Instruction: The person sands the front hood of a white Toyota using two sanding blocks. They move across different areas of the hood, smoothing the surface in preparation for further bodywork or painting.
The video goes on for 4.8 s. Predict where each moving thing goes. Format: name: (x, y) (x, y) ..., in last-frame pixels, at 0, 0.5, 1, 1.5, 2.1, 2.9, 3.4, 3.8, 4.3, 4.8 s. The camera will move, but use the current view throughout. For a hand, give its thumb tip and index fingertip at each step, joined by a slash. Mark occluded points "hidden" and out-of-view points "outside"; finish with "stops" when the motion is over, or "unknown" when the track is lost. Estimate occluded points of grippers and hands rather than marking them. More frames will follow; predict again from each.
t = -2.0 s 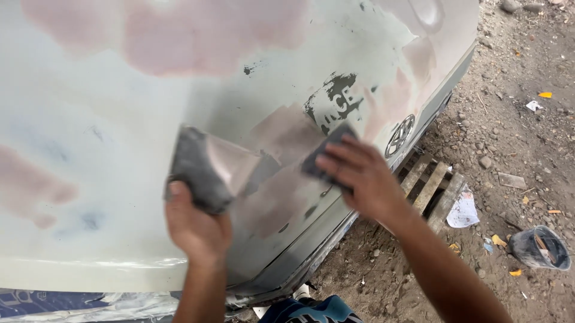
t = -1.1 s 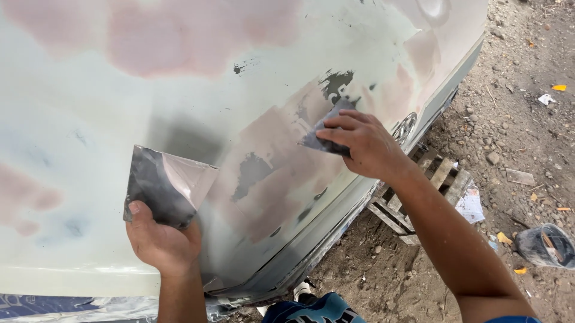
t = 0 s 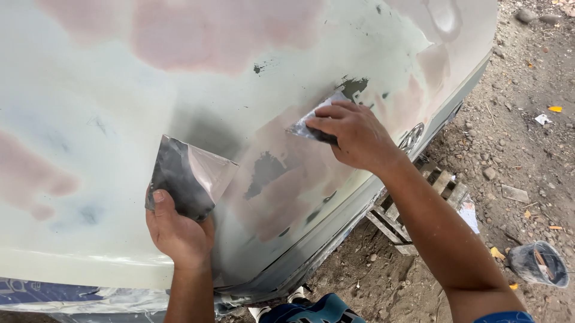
metal putty spreader with a blob of pink filler: (189, 177) (189, 178) (184, 179) (178, 177) (181, 174) (178, 176) (271, 209) (312, 241) (323, 264) (333, 251)
dark metal putty spreader: (322, 120) (347, 164) (354, 98) (351, 101) (369, 134) (349, 133) (374, 207) (373, 260) (352, 278) (381, 276)
left hand: (157, 191)/(170, 169) (156, 193)/(167, 170) (151, 196)/(164, 173) (147, 191)/(165, 178) (150, 189)/(163, 174) (151, 187)/(164, 170) (247, 208)/(254, 198) (293, 230)/(301, 213) (327, 268)/(339, 247) (323, 235)/(334, 225)
right hand: (331, 138)/(309, 122) (353, 190)/(335, 167) (359, 110)/(346, 94) (359, 118)/(340, 103) (372, 149)/(355, 132) (357, 152)/(338, 135) (369, 240)/(361, 203) (360, 287)/(356, 254) (334, 312)/(335, 283) (375, 311)/(371, 278)

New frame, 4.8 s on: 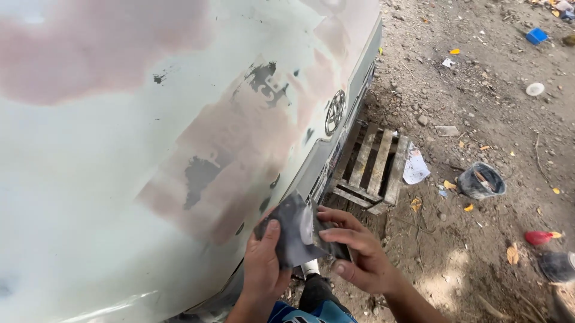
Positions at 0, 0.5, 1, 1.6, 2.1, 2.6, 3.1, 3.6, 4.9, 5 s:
metal putty spreader with a blob of pink filler: (290, 231) (292, 177) (122, 258) (96, 259) (92, 246) (93, 246) (89, 258) (89, 259) (99, 259) (102, 260)
dark metal putty spreader: (331, 235) (337, 176) (283, 74) (262, 73) (302, 114) (266, 55) (274, 62) (305, 96) (318, 65) (309, 43)
left hand: (275, 221)/(284, 207) (277, 184)/(274, 167) (92, 278)/(76, 272) (62, 283)/(50, 279) (64, 255)/(45, 259) (69, 258)/(44, 261) (60, 274)/(47, 283) (66, 268)/(45, 277) (77, 263)/(71, 264) (76, 267)/(74, 265)
right hand: (336, 269)/(322, 241) (338, 206)/(334, 177) (295, 78)/(276, 65) (273, 85)/(253, 75) (313, 130)/(294, 117) (282, 61)/(262, 49) (283, 71)/(268, 65) (322, 112)/(299, 97) (323, 81)/(310, 77) (320, 54)/(305, 45)

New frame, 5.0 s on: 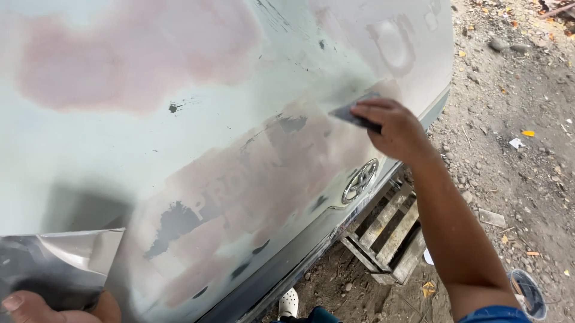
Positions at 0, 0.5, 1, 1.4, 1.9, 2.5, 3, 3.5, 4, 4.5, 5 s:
dark metal putty spreader: (358, 113) (318, 103) (346, 152) (344, 139) (336, 103) (362, 157) (343, 113) (326, 97) (344, 132) (358, 154) (311, 112)
left hand: (18, 284)/(34, 262) (14, 285)/(14, 264) (23, 281)/(33, 261) (19, 278)/(29, 259) (41, 277)/(23, 259) (51, 269)/(37, 250) (23, 277)/(41, 250) (19, 281)/(34, 253) (45, 260)/(53, 242) (30, 266)/(48, 246) (26, 272)/(55, 245)
right hand: (366, 127)/(353, 113) (326, 112)/(312, 101) (352, 173)/(337, 152) (347, 149)/(333, 135) (348, 116)/(330, 101) (366, 169)/(351, 155) (349, 122)/(334, 108) (338, 109)/(318, 95) (352, 150)/(335, 131) (359, 168)/(347, 158) (322, 123)/(304, 109)

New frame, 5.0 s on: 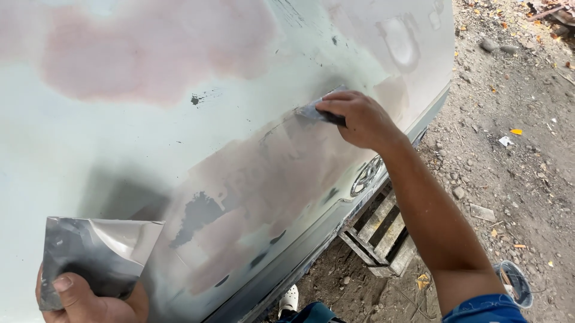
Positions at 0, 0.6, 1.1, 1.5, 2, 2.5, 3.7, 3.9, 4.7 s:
metal putty spreader with a blob of pink filler: (97, 258) (103, 259) (113, 247) (118, 244) (117, 248) (258, 248) outside outside outside
dark metal putty spreader: (324, 108) (350, 167) (309, 108) (314, 125) (338, 169) (354, 257) outside outside outside
left hand: (68, 261)/(84, 238) (72, 267)/(68, 243) (73, 258)/(75, 239) (82, 258)/(89, 237) (85, 262)/(87, 239) (230, 252)/(238, 252) outside outside/(196, 310) outside/(232, 310)
right hand: (335, 118)/(318, 105) (354, 189)/(340, 167) (319, 118)/(303, 105) (327, 139)/(307, 122) (344, 189)/(328, 168) (371, 289)/(354, 250) outside outside outside

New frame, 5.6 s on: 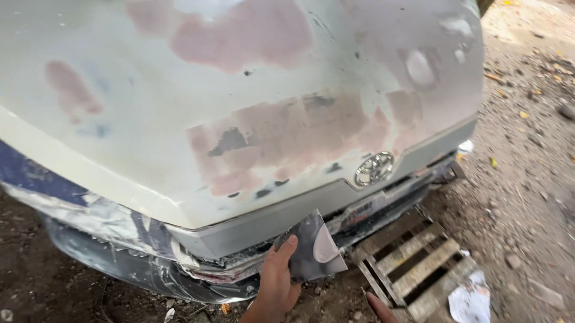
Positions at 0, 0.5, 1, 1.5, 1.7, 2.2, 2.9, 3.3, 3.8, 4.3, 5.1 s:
metal putty spreader with a blob of pink filler: (311, 249) (264, 181) (199, 136) (90, 67) (72, 22) outside outside outside outside outside outside
dark metal putty spreader: (305, 229) (318, 199) (293, 183) (293, 117) (294, 92) (144, 9) (136, 6) (144, 23) (168, 33) (187, 47) (226, 69)
left hand: (290, 236)/(298, 231) (243, 177)/(254, 169) (170, 147)/(180, 134) (57, 68)/(65, 64) (41, 19)/(51, 15) outside outside outside outside outside outside
right hand: (371, 311)/(370, 286) (316, 219)/(313, 192) (298, 202)/(288, 183) unknown

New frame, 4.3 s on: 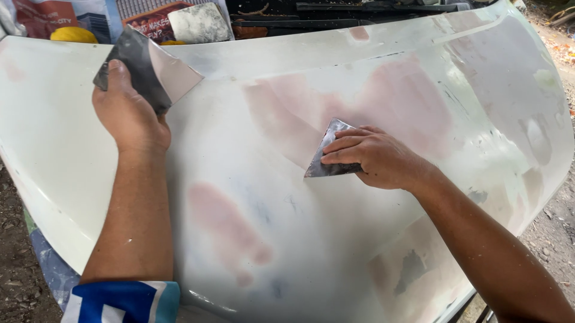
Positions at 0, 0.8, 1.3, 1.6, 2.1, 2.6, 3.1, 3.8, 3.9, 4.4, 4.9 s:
metal putty spreader with a blob of pink filler: (147, 70) (135, 73) (303, 139) (243, 128) (195, 125) (206, 127) (324, 217) (413, 318) outside (338, 303) (302, 282)
dark metal putty spreader: (334, 153) (382, 179) (374, 162) (329, 164) (293, 148) (370, 191) (502, 295) outside outside (503, 272) (357, 93)
left hand: (112, 63)/(123, 56) (97, 62)/(103, 52) (269, 128)/(283, 114) (210, 127)/(226, 112) (154, 131)/(170, 113) (169, 128)/(184, 112) (301, 206)/(311, 209) outside/(386, 299) outside/(381, 308) outside/(311, 291) (287, 304)/(276, 274)
right hand: (353, 164)/(324, 161) (409, 194)/(367, 190) (370, 178)/(368, 138) (348, 175)/(316, 157) (310, 164)/(279, 162) (396, 202)/(351, 203) outside/(511, 282) outside outside (504, 279)/(494, 255) (381, 99)/(357, 89)

